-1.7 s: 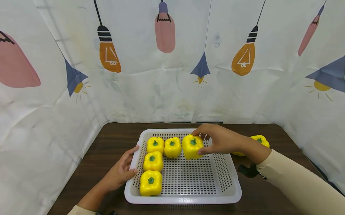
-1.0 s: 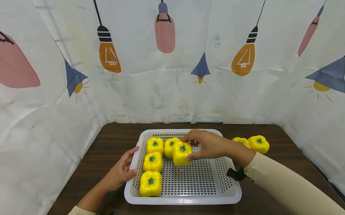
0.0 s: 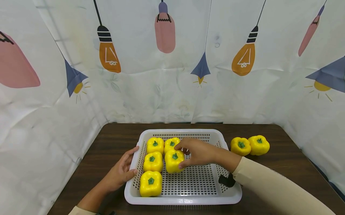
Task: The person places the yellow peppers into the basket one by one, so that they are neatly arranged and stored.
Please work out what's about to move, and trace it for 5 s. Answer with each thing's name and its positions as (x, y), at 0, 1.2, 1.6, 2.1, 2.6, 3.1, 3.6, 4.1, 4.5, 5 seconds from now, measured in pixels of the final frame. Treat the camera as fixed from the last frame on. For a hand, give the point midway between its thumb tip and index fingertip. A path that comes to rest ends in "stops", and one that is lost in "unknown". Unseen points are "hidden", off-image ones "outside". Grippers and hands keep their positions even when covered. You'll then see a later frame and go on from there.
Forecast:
right hand: (171, 160) (168, 164) (169, 163) (177, 155) (193, 149) (209, 146) (226, 140) (240, 138) (249, 138) (254, 140)

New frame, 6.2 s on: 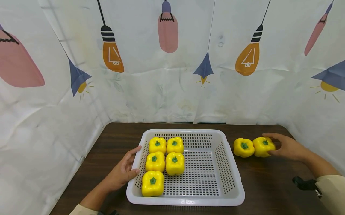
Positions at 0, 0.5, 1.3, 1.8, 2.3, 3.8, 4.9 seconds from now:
yellow bell pepper: (264, 147) (267, 143) (264, 139) (258, 141) (250, 144) (225, 154) (206, 164)
right hand: (262, 145) (267, 141) (263, 137) (258, 139) (249, 142) (223, 153) (203, 165)

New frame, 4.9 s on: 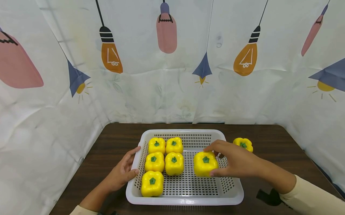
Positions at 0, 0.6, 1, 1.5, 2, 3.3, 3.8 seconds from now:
yellow bell pepper: (205, 164) (195, 172) (190, 176) (184, 180) (180, 183) (174, 184) (174, 185)
right hand: (202, 165) (191, 173) (184, 177) (179, 181) (173, 184) (168, 185) (177, 179)

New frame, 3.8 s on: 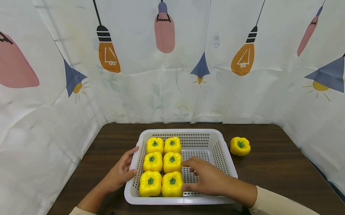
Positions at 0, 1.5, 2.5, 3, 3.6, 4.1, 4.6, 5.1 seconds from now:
yellow bell pepper: (240, 146) (240, 146) (240, 146) (240, 144) (241, 139) (236, 138) (225, 143) (216, 150)
right hand: (175, 178) (226, 142) (235, 146) (235, 144) (236, 138) (232, 137) (220, 144) (210, 151)

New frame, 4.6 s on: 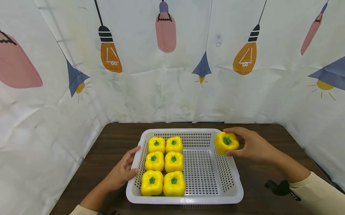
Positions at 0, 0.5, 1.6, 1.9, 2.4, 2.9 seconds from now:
yellow bell pepper: (226, 143) (217, 150) (201, 164) (198, 169) stops
right hand: (221, 144) (211, 151) (194, 166) (192, 171) stops

